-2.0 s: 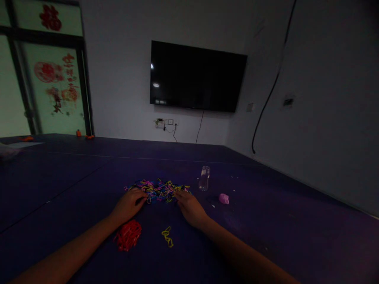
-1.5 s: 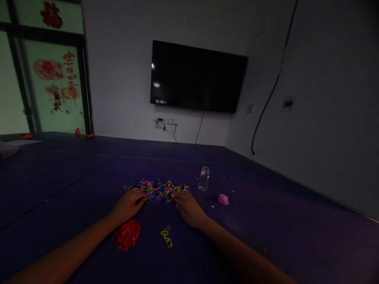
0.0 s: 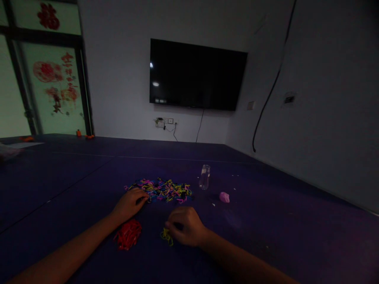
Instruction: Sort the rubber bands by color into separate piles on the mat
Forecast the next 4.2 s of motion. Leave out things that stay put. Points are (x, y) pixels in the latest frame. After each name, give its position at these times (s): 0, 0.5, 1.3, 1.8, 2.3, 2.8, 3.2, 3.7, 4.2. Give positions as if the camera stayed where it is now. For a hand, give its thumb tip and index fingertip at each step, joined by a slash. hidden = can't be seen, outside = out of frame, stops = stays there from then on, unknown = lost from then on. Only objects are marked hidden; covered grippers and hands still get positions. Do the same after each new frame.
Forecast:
right hand: (167, 223)/(171, 233) (182, 195)/(179, 198) (188, 195)/(182, 194) (179, 199)/(175, 197) (183, 195)/(179, 201) (185, 193)/(181, 194) (182, 197)/(177, 193) (182, 199)/(176, 194) (183, 196)/(179, 193)

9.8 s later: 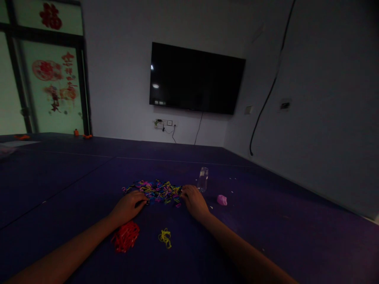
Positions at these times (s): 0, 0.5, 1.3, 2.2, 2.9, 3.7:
yellow rubber bands: hidden hidden hidden (181, 195) (165, 231) (166, 231)
right hand: (183, 196)/(180, 197) (181, 199)/(174, 198) (178, 204)/(174, 207) (178, 197)/(177, 198) (171, 230)/(158, 221) (181, 207)/(171, 203)

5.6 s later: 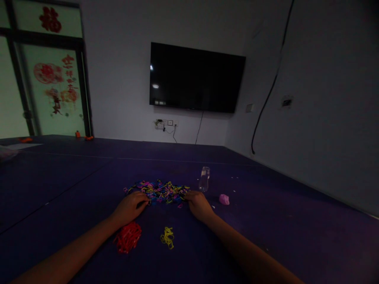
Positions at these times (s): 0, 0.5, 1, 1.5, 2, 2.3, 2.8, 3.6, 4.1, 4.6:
right hand: (191, 203)/(183, 203) (191, 202)/(179, 194) (190, 203)/(180, 204) (192, 201)/(181, 192) (190, 203)/(177, 199) (188, 202)/(178, 194) (185, 201)/(179, 195) (173, 220)/(171, 225) (169, 228)/(163, 229) (170, 211)/(166, 208)

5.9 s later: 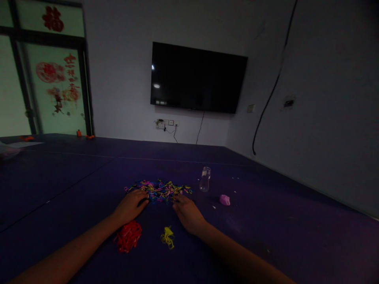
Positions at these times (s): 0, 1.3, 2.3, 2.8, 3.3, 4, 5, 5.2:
yellow rubber band: hidden hidden hidden hidden hidden hidden (172, 190) (170, 202)
left hand: (148, 200)/(152, 199) (158, 200)/(164, 197) (155, 199)/(162, 197) (154, 194)/(157, 195) (155, 199)/(162, 200) (154, 197)/(160, 199) (152, 197)/(155, 202) (155, 197)/(155, 202)
right hand: (174, 206)/(170, 208) (175, 199)/(167, 201) (171, 199)/(169, 200) (171, 199)/(171, 201) (174, 196)/(172, 196) (175, 196)/(174, 199) (175, 193)/(169, 194) (171, 202)/(164, 204)

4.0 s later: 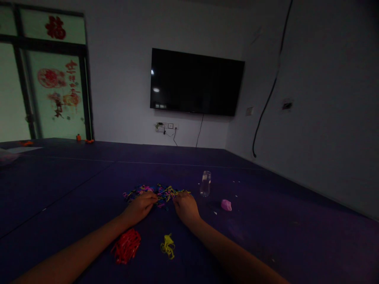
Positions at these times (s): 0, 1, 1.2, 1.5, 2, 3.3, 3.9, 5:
yellow rubber band: hidden (172, 195) (170, 208) (166, 232) (171, 235) stops
left hand: (153, 203)/(160, 204) (151, 203)/(155, 208) (154, 203)/(155, 208) (155, 203)/(156, 207) (153, 202)/(156, 204) (149, 200)/(155, 200) (149, 199)/(155, 199) (147, 198)/(155, 195)
right hand: (175, 201)/(174, 204) (175, 199)/(169, 199) (171, 208)/(164, 210) (167, 227)/(164, 230) (169, 215)/(163, 217) (172, 209)/(162, 208) (174, 209)/(166, 209) (174, 208)/(165, 207)

